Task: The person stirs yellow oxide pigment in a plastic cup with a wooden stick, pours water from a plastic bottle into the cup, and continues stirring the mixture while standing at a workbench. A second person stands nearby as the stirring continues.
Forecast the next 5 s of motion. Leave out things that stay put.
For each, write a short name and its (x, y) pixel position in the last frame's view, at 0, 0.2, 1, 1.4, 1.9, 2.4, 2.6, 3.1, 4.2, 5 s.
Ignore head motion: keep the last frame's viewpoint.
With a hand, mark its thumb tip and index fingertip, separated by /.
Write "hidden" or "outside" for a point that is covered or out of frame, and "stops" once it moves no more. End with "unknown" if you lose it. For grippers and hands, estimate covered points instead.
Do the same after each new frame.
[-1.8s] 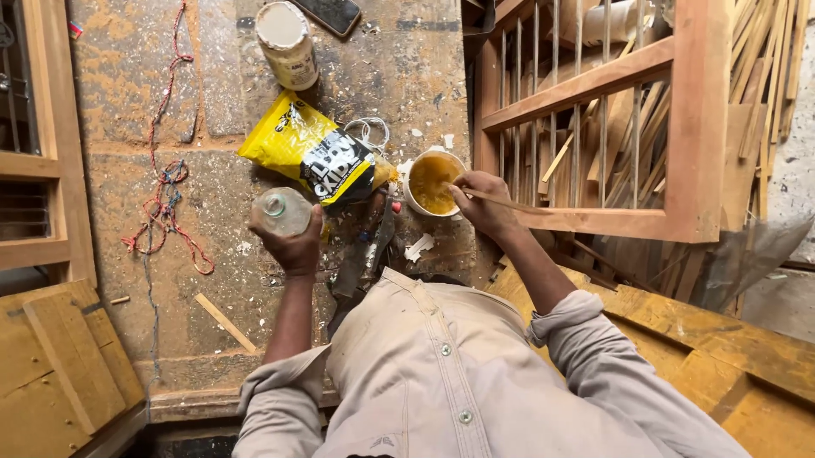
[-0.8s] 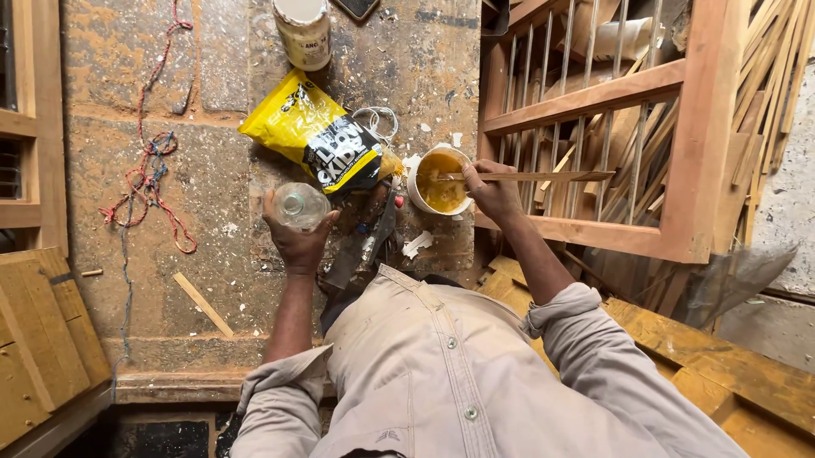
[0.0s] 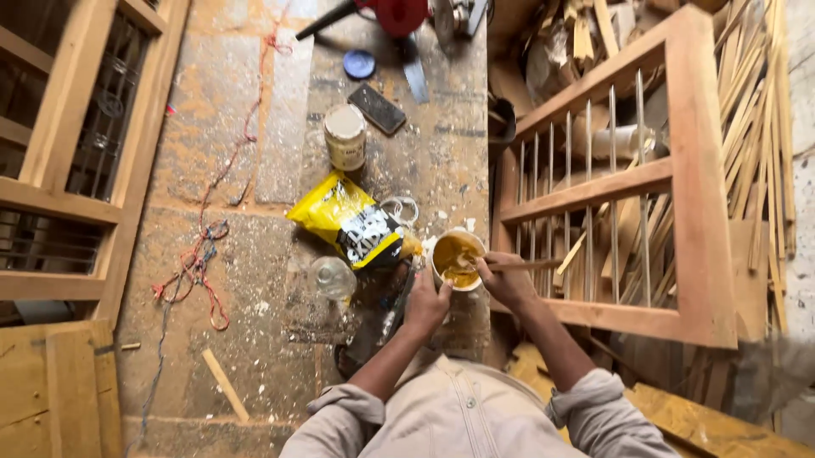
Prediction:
wooden stirring stick: (512, 265) (517, 266) (520, 253) (492, 257) (525, 255) (530, 274) (541, 264) (529, 261) (517, 256) (524, 242)
left hand: (449, 279)/(433, 264) (451, 275)/(427, 251) (450, 280)/(432, 260) (449, 280)/(431, 262) (452, 282)/(439, 269) (454, 287)/(446, 279) (454, 286)/(442, 278) (454, 286)/(442, 279) (454, 285)/(434, 263) (455, 282)/(433, 258)
right hand: (478, 261)/(480, 266) (482, 255)/(483, 260) (473, 265)/(473, 270) (476, 252)/(479, 261) (470, 252)/(470, 267) (485, 262)/(488, 268) (492, 256)/(499, 266) (469, 249)/(467, 262) (457, 252)/(460, 264) (462, 242)/(463, 252)

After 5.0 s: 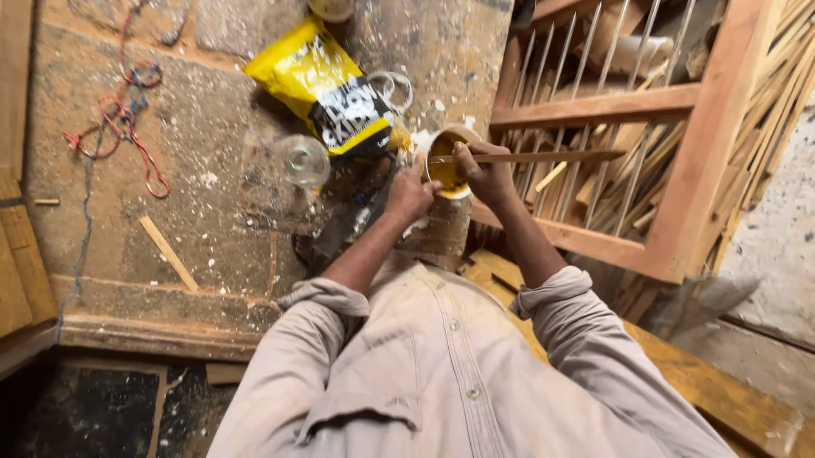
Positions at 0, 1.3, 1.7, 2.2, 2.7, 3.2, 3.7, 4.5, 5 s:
wooden stirring stick: (526, 158) (520, 170) (544, 172) (544, 174) (542, 172) (541, 176) (539, 181) (528, 155) (514, 141)
right hand: (457, 148)/(455, 159) (462, 152)/(459, 166) (487, 162)/(483, 180) (488, 160)/(486, 174) (488, 158)/(484, 174) (482, 165)/(484, 187) (478, 167)/(484, 182) (460, 142)/(461, 161) (455, 134)/(459, 155)

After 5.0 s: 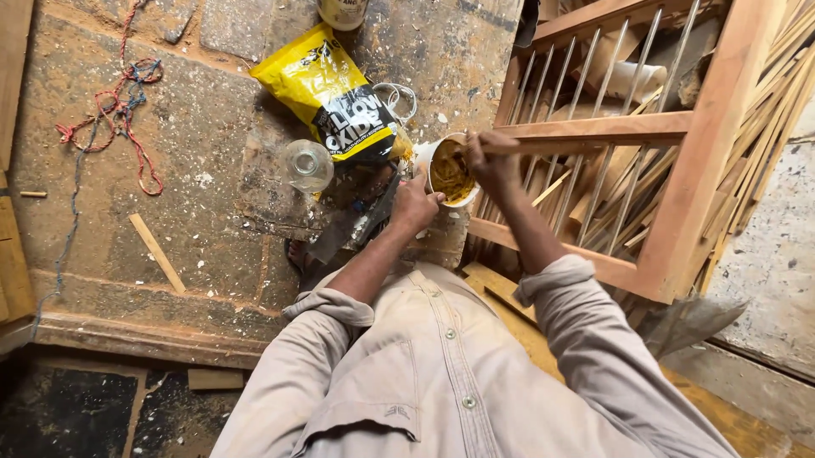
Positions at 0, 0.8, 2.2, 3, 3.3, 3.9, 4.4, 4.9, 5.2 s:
clear plastic water bottle: (308, 167) (308, 167) (308, 167) (308, 167) (306, 164) (379, 154) (429, 186) stops
wooden stirring stick: (525, 149) (554, 175) (528, 170) (515, 201) (518, 203) (528, 216) (526, 214) (533, 220) (533, 219)
left hand: (444, 196)/(419, 168) (442, 195)/(419, 172) (440, 193)/(423, 175) (372, 198)/(354, 192) (347, 184)/(284, 154) (364, 193)/(339, 149) (384, 217)/(379, 171) (374, 219)/(363, 182) (365, 216)/(360, 184)
right hand: (466, 138)/(468, 160) (483, 158)/(482, 177) (479, 162)/(481, 185) (465, 170)/(464, 171) (467, 174)/(467, 174) (486, 182)/(477, 179) (487, 179)/(480, 183) stops

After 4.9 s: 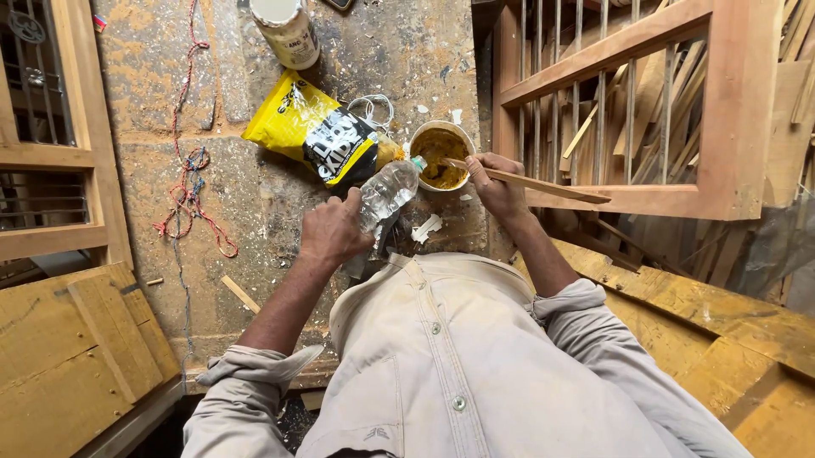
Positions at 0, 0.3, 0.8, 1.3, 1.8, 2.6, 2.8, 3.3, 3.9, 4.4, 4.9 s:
clear plastic water bottle: (383, 195) (385, 193) (384, 193) (384, 191) (382, 192) (384, 191) (383, 192) (383, 193) (379, 197) (278, 209) (273, 213)
wooden stirring stick: (527, 182) (528, 181) (528, 180) (530, 179) (529, 179) (529, 182) (529, 181) (528, 183) (529, 184) (514, 170) (508, 155)
left hand: (372, 230)/(351, 200) (364, 230)/(350, 203) (365, 231)/(349, 199) (366, 232)/(349, 202) (363, 231)/(348, 201) (362, 231)/(347, 204) (362, 230)/(346, 205) (360, 232)/(347, 203) (378, 231)/(366, 193) (324, 211)/(281, 202) (329, 209)/(298, 202)
right hand: (470, 158)/(468, 159) (471, 157)/(467, 160) (470, 159)/(467, 160) (471, 157)/(469, 160) (470, 158)/(468, 161) (471, 160)/(468, 160) (471, 161)/(468, 161) (470, 162)/(468, 162) (469, 164)/(466, 164) (456, 146)/(455, 161) (444, 164)/(456, 179)

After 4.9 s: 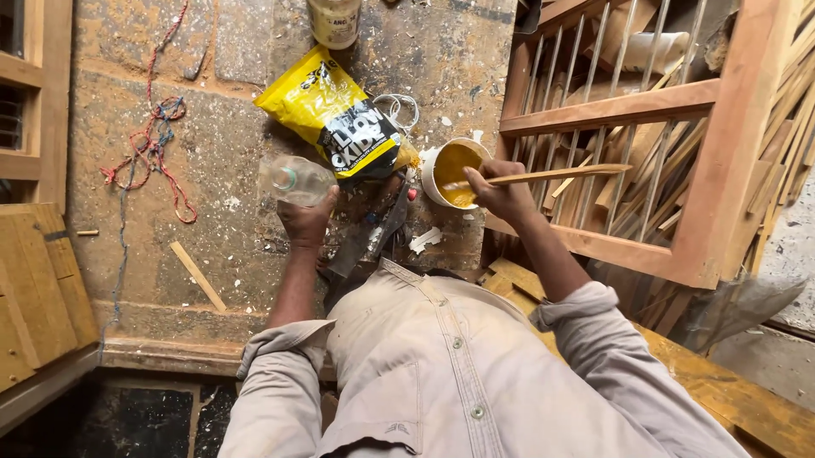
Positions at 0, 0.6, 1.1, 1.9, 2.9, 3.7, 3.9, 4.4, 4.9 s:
wooden stirring stick: (535, 176) (538, 196) (539, 212) (542, 210) (544, 213) (539, 206) (542, 207) (545, 190) (550, 195)
left hand: (338, 190)/(306, 174) (356, 214)/(327, 206) (414, 158)/(418, 150) (393, 107)/(391, 106) (396, 163)/(402, 149) (440, 217)/(439, 146) (460, 224)/(437, 149) stops
right hand: (470, 170)/(477, 187) (481, 160)/(485, 178) (488, 167)/(493, 180) (489, 171)/(492, 180) (485, 178)/(489, 179) (480, 188)/(479, 196) (480, 171)/(475, 180) (478, 190)/(479, 204) (481, 165)/(479, 179)

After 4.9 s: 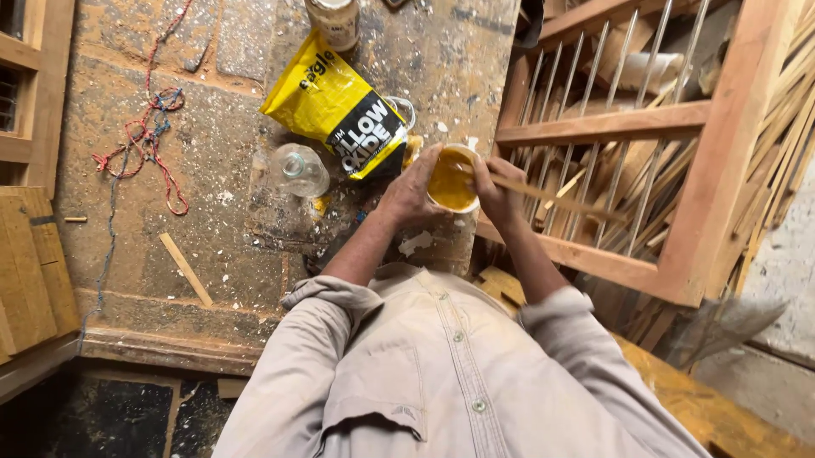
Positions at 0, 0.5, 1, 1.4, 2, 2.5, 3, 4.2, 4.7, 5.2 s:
wooden stirring stick: (541, 195) (559, 193) (561, 209) (563, 194) (568, 197) (562, 199) (550, 181) (537, 190) (537, 192) (544, 170)
right hand: (476, 163)/(473, 177) (491, 169)/(485, 183) (495, 175)/(488, 188) (492, 182)/(485, 193) (500, 170)/(491, 179) (497, 166)/(489, 174) (487, 168)/(483, 181) (468, 182)/(466, 193) (471, 162)/(469, 173) (484, 167)/(486, 176)

